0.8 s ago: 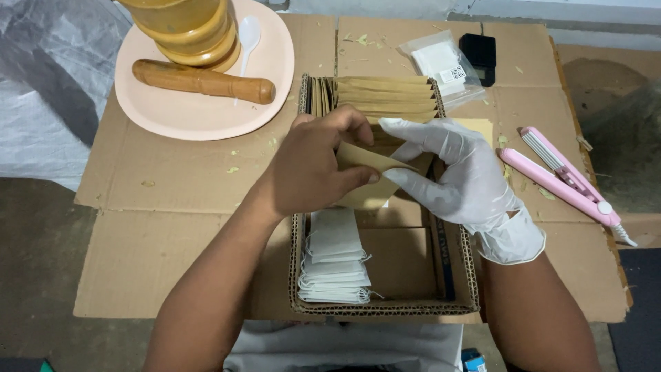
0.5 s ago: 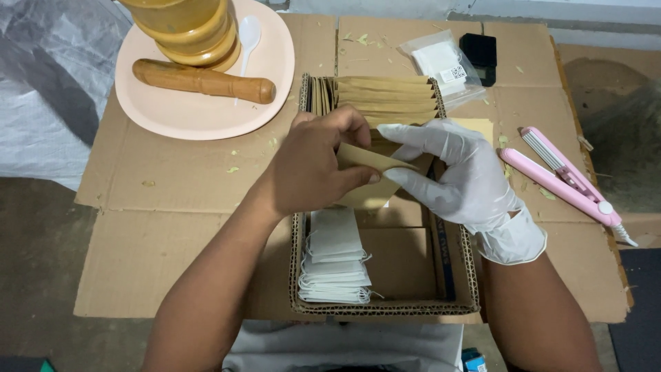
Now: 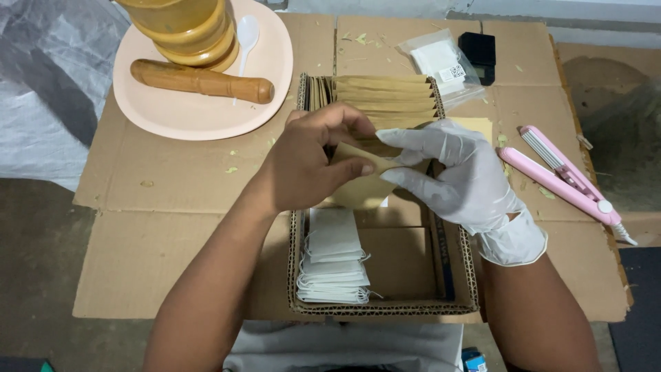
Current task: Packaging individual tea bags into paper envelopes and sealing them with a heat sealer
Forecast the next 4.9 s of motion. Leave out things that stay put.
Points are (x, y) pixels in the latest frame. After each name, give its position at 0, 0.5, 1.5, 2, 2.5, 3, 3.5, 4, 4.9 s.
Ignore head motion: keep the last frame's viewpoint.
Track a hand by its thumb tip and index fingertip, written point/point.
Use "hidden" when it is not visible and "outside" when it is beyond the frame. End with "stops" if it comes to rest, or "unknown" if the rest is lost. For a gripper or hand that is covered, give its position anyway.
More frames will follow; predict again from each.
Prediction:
brown paper envelope: (366, 175) (362, 170) (381, 129) (382, 127) (383, 132) (386, 130) (388, 134) (391, 139) (392, 143)
left hand: (373, 168)/(370, 136) (379, 171)/(358, 143) (377, 161)/(369, 128) (369, 146)/(370, 99) (366, 146)/(371, 96) (386, 181)/(362, 76) (385, 182)/(364, 85) (388, 185)/(366, 83) (396, 198)/(379, 97)
right hand: (388, 174)/(389, 136) (388, 177)/(387, 133) (431, 122)/(442, 119) (433, 129)/(449, 125) (414, 155)/(414, 126) (419, 156)/(417, 133) (413, 150)/(413, 135) (413, 163)/(403, 139) (415, 156)/(411, 145)

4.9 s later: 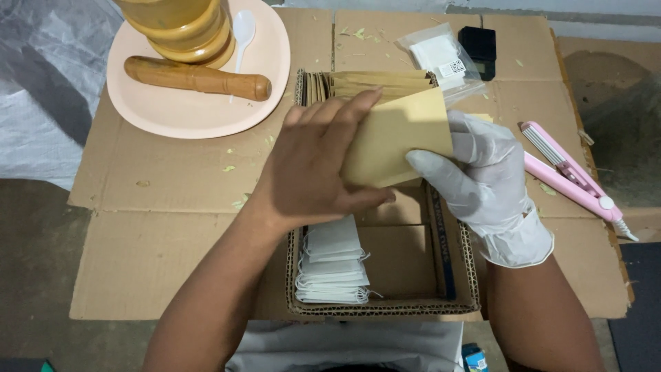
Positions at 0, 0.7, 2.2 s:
brown paper envelope: (390, 141) (382, 153) (358, 151)
left hand: (395, 197)/(377, 94) (404, 221)/(384, 95) (384, 180)/(353, 96)
right hand: (414, 154)/(410, 143) (396, 164)/(427, 176) (363, 172)/(366, 173)

